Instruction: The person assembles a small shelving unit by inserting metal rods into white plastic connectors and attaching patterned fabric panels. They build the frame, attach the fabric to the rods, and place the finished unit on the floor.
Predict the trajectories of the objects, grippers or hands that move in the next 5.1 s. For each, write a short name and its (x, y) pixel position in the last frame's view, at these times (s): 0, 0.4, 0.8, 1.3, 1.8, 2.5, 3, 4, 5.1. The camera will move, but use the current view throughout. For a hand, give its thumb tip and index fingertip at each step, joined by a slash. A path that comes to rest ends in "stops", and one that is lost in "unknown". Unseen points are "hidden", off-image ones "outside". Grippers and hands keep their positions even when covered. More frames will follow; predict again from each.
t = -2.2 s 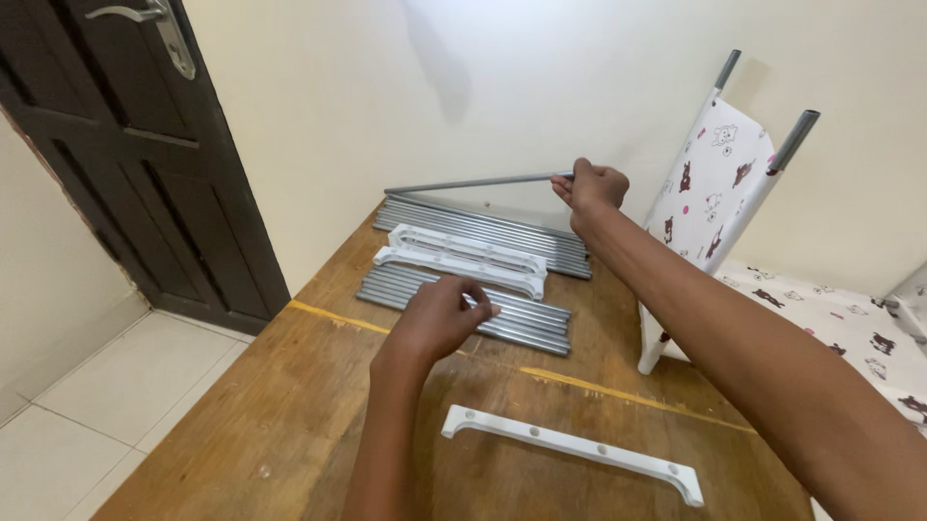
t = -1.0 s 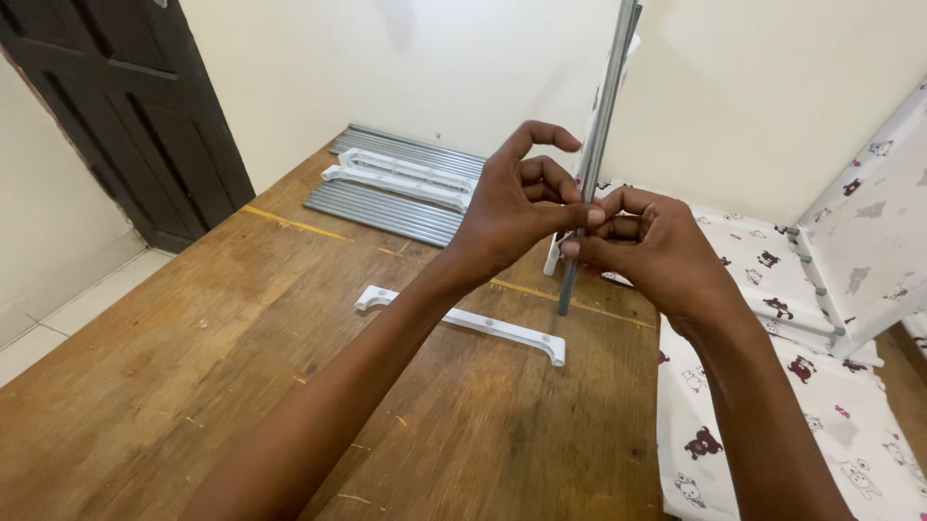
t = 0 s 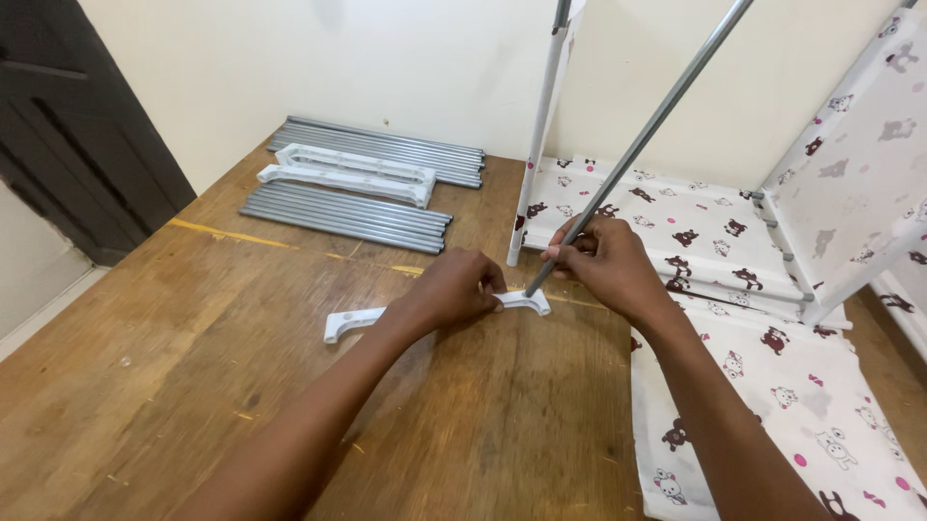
white plastic connector bar: (435, 308) (436, 307) (420, 318) (420, 318) (420, 318) (446, 307) (452, 283) (469, 291) (470, 296)
long grey metal rod: (642, 142) (614, 140) (557, 151) (557, 143) (557, 142) (595, 109) (606, 70) (662, 88) (621, 111)
long grey metal rod: hidden hidden hidden hidden hidden hidden hidden (406, 136) (551, 123)
left hand: (493, 300)/(498, 295) (516, 295)/(516, 276) (529, 245)/(533, 226) (529, 249)/(526, 230) (529, 247)/(525, 230) (418, 322)/(432, 296) (428, 298)/(438, 279) (447, 302)/(461, 284) (440, 306)/(449, 288)
right hand: (549, 248)/(555, 249) (539, 257)/(544, 257) (519, 265)/(518, 251) (523, 272)/(524, 259) (523, 270)/(524, 260) (523, 264)/(545, 262) (447, 156)/(447, 156) (506, 150)/(499, 146) (498, 263)/(508, 262)

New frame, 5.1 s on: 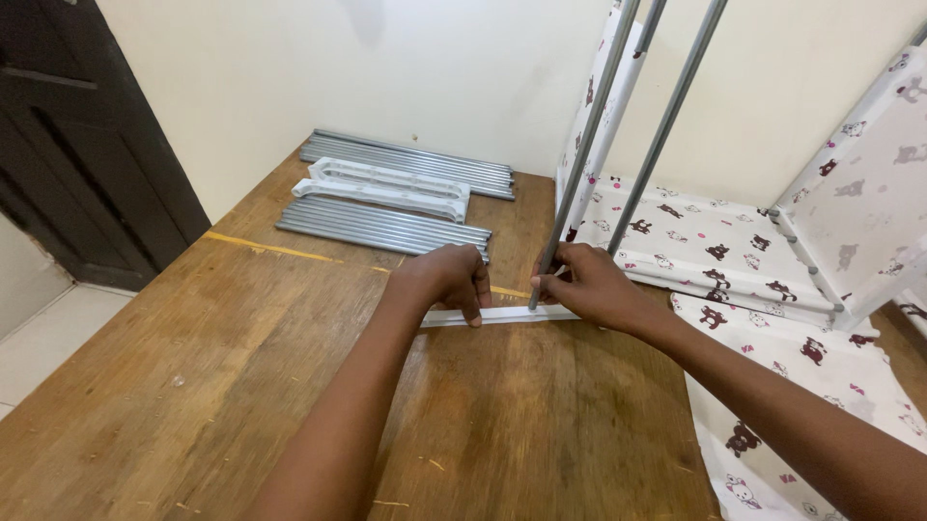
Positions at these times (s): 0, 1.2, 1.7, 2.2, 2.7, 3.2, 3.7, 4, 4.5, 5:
white plastic connector bar: (507, 314) (502, 316) (502, 316) (532, 294) (531, 294) (538, 298) (537, 298) (533, 299) (528, 304) (526, 305)
long grey metal rod: (663, 133) (669, 134) (669, 134) (705, 93) (711, 98) (720, 105) (707, 117) (692, 132) (701, 130) (698, 140)
long grey metal rod: (585, 145) (581, 149) (583, 137) (631, 98) (645, 99) (661, 104) (642, 119) (626, 128) (632, 131) (629, 137)
long grey metal rod: hidden hidden hidden hidden hidden (409, 160) (379, 124) (521, 109) (560, 133) (576, 138)
left hand: (475, 326)/(482, 308) (564, 240)/(559, 232) (561, 253)/(560, 240) (459, 309)/(469, 290) (463, 306)/(473, 289) (468, 309)/(479, 292) (463, 310)/(474, 291) (456, 312)/(466, 295) stops
right hand: (535, 280)/(541, 280) (531, 297)/(544, 296) (537, 298)/(544, 299) (556, 276)/(565, 279) (475, 160)/(473, 159) (497, 189)/(497, 195) (504, 167)/(497, 159) (493, 241)/(498, 238) (507, 278)/(512, 274) (512, 281)/(514, 276)

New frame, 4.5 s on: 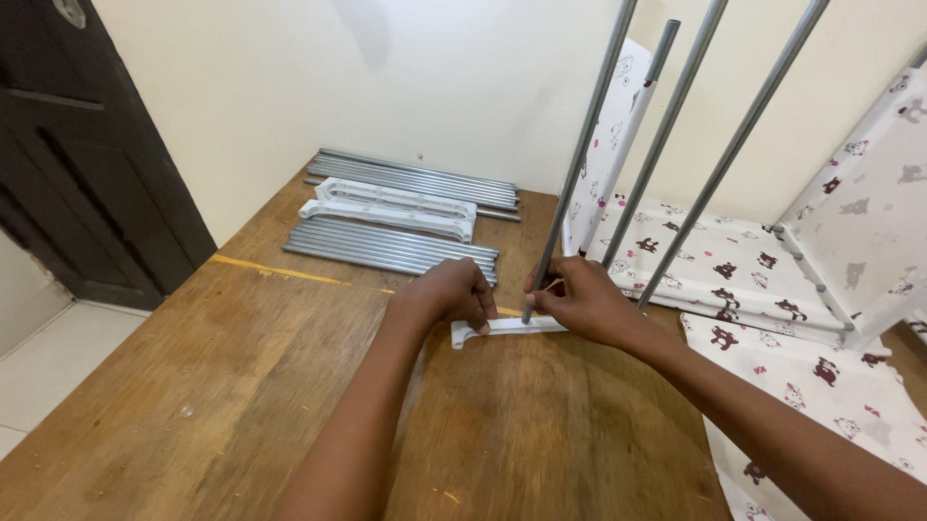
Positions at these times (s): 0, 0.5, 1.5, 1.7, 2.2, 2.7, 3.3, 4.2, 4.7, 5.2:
white plastic connector bar: (550, 324) (548, 326) (561, 322) (563, 321) (575, 315) (564, 313) (570, 317) (567, 325) (581, 330) (571, 337)
long grey metal rod: (731, 149) (728, 160) (757, 117) (751, 118) (775, 140) (747, 132) (763, 144) (750, 158) (761, 166) (757, 174)
long grey metal rod: (655, 149) (652, 155) (667, 124) (671, 120) (705, 133) (679, 130) (691, 140) (667, 159) (682, 163) (674, 174)
long grey metal rod: (581, 152) (597, 156) (591, 130) (599, 122) (637, 124) (620, 123) (622, 135) (597, 157) (611, 163) (604, 169)
long grey metal rod: (413, 200) (413, 200) (413, 200) (413, 200) (413, 200) (410, 191) (401, 141) (538, 157) (530, 170) (517, 179)
left hand: (480, 334)/(489, 317) (478, 335)/(489, 319) (473, 338)/(481, 320) (477, 333)/(483, 315) (496, 326)/(487, 309) (500, 324)/(487, 308) (487, 330)/(472, 312) (481, 335)/(458, 325) (483, 327)/(474, 320) (517, 240)/(509, 230)
right hand: (529, 298)/(533, 293) (534, 301)/(535, 295) (553, 280)/(536, 264) (563, 279)/(571, 299) (501, 180)/(492, 172) (510, 213)/(509, 209) (511, 180)/(505, 159) (481, 289)/(489, 289) (494, 302)/(500, 298) (485, 320)/(497, 320)

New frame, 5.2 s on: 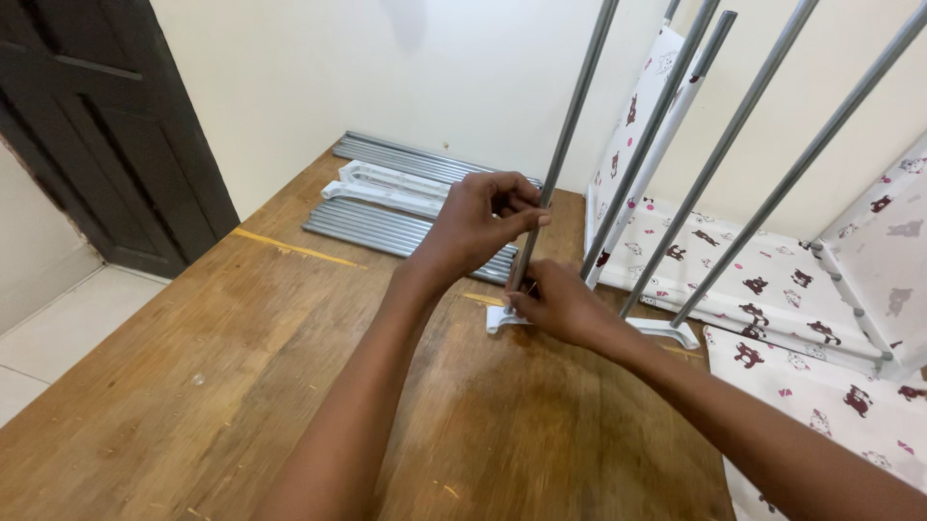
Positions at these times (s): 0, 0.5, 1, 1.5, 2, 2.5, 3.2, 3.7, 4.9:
white plastic connector bar: (594, 321) (587, 328) (582, 299) (468, 378) (468, 344) (581, 418) stops
long grey metal rod: (801, 162) (826, 144) (884, 111) (734, 245) (652, 277) (667, 323) stops
long grey metal rod: (714, 159) (724, 140) (853, 87) (745, 275) (647, 319) (663, 376) stops
long grey metal rod: (642, 152) (637, 131) (842, 77) (756, 322) (657, 392) (688, 449) stops
long grey metal rod: (562, 148) (574, 110) outside outside (685, 496) outside stops
bear-patterned fabric panel: (826, 391) (826, 391) (826, 391) (826, 391) (826, 391) (826, 391) (858, 444) (854, 447) (898, 458)
left hand: (549, 220)/(541, 209) (517, 266)/(515, 257) (541, 253)/(544, 252) (476, 396)/(483, 375) (436, 444)/(445, 408) (506, 375)/(488, 352) (615, 293)/(595, 294) (566, 232)/(543, 245) (601, 239)/(574, 246)
right hand: (509, 299)/(521, 301) (543, 298)/(545, 295) (824, 163)/(788, 163) (697, 216)/(649, 222) (700, 291)/(680, 277) (713, 311)/(702, 303) (680, 315)/(689, 322) (683, 327)/(691, 312) outside

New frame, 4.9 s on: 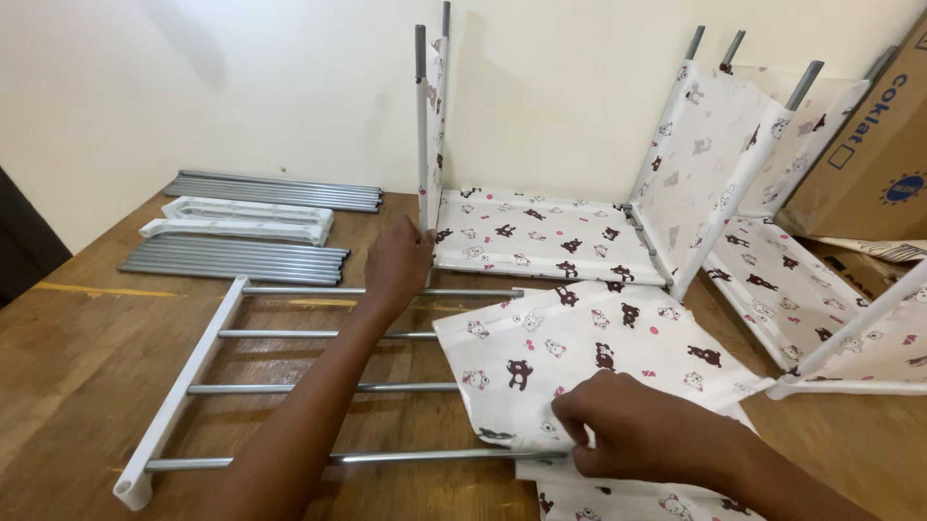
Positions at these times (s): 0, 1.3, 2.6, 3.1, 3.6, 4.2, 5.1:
long grey metal rod: (358, 459) (358, 459) (358, 459) (285, 455) (281, 441) (288, 436) (309, 445)
bear-patterned fabric panel: (587, 362) (595, 365) (590, 355) (581, 327) (582, 326) (583, 324) (588, 331)
left hand: (432, 233)/(414, 244) (390, 306)/(397, 303) (457, 345)/(448, 336) (470, 434)/(471, 419) (464, 414)/(471, 407) (463, 411)/(476, 401) (407, 355)/(397, 352)
right hand: (569, 457)/(578, 446) (473, 294)/(472, 292) (495, 443)/(485, 410) (527, 409)/(520, 396) (528, 405)/(516, 394) (526, 402)/(519, 396) (479, 347)/(493, 345)

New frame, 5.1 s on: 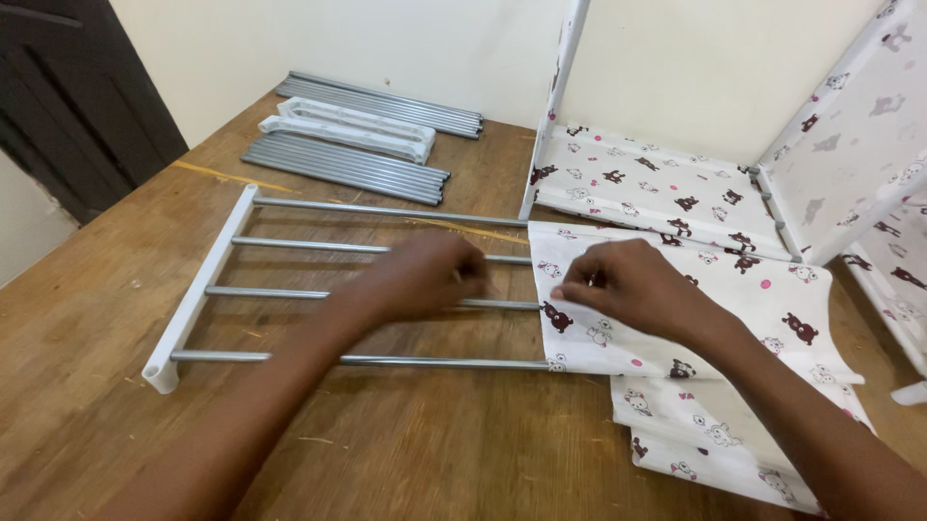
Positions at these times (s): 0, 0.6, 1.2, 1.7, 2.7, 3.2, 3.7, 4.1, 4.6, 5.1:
white plastic connector bar: (206, 279) (213, 288) (188, 269) (249, 285) (272, 290) (186, 302) (58, 331) (57, 369) (47, 352) (47, 352)
long grey metal rod: (398, 213) (398, 213) (395, 191) (430, 212) (397, 215) (377, 217) (270, 223) (253, 216) (230, 207) (230, 207)
long grey metal rod: (380, 250) (380, 250) (385, 239) (428, 256) (443, 254) (369, 254) (280, 271) (264, 264) (241, 254) (241, 254)
long grey metal rod: (380, 300) (380, 300) (383, 295) (428, 309) (447, 309) (385, 313) (300, 323) (279, 327) (268, 317) (268, 317)
long grey metal rod: (384, 360) (384, 360) (383, 368) (430, 384) (447, 380) (386, 388) (289, 379) (286, 387) (271, 380) (271, 380)
bear-patterned fabric panel: (688, 304) (679, 295) (679, 299) (615, 316) (508, 301) (398, 307) (263, 297) (267, 314) (250, 301) (250, 301)
white plastic connector bar: (342, 135) (342, 135) (342, 135) (342, 135) (342, 135) (342, 135) (342, 135) (342, 135) (365, 157) (434, 141)
left hand: (484, 293)/(472, 288) (234, 264)/(217, 293) (197, 247)/(225, 271) (259, 257)/(282, 280) (281, 261)/(307, 285) (211, 272)/(244, 299) (85, 304)/(127, 330) (79, 332)/(90, 353) (304, 191)/(279, 195) (392, 204)/(386, 200)
right hand: (561, 299)/(572, 299) (538, 275)/(562, 283) (539, 261)/(570, 277) (480, 274)/(510, 291) (408, 308)/(426, 240) (374, 328)/(390, 256) (262, 327)/(280, 247) (302, 229)/(320, 203) (416, 167)/(423, 161) (464, 185)/(461, 178)

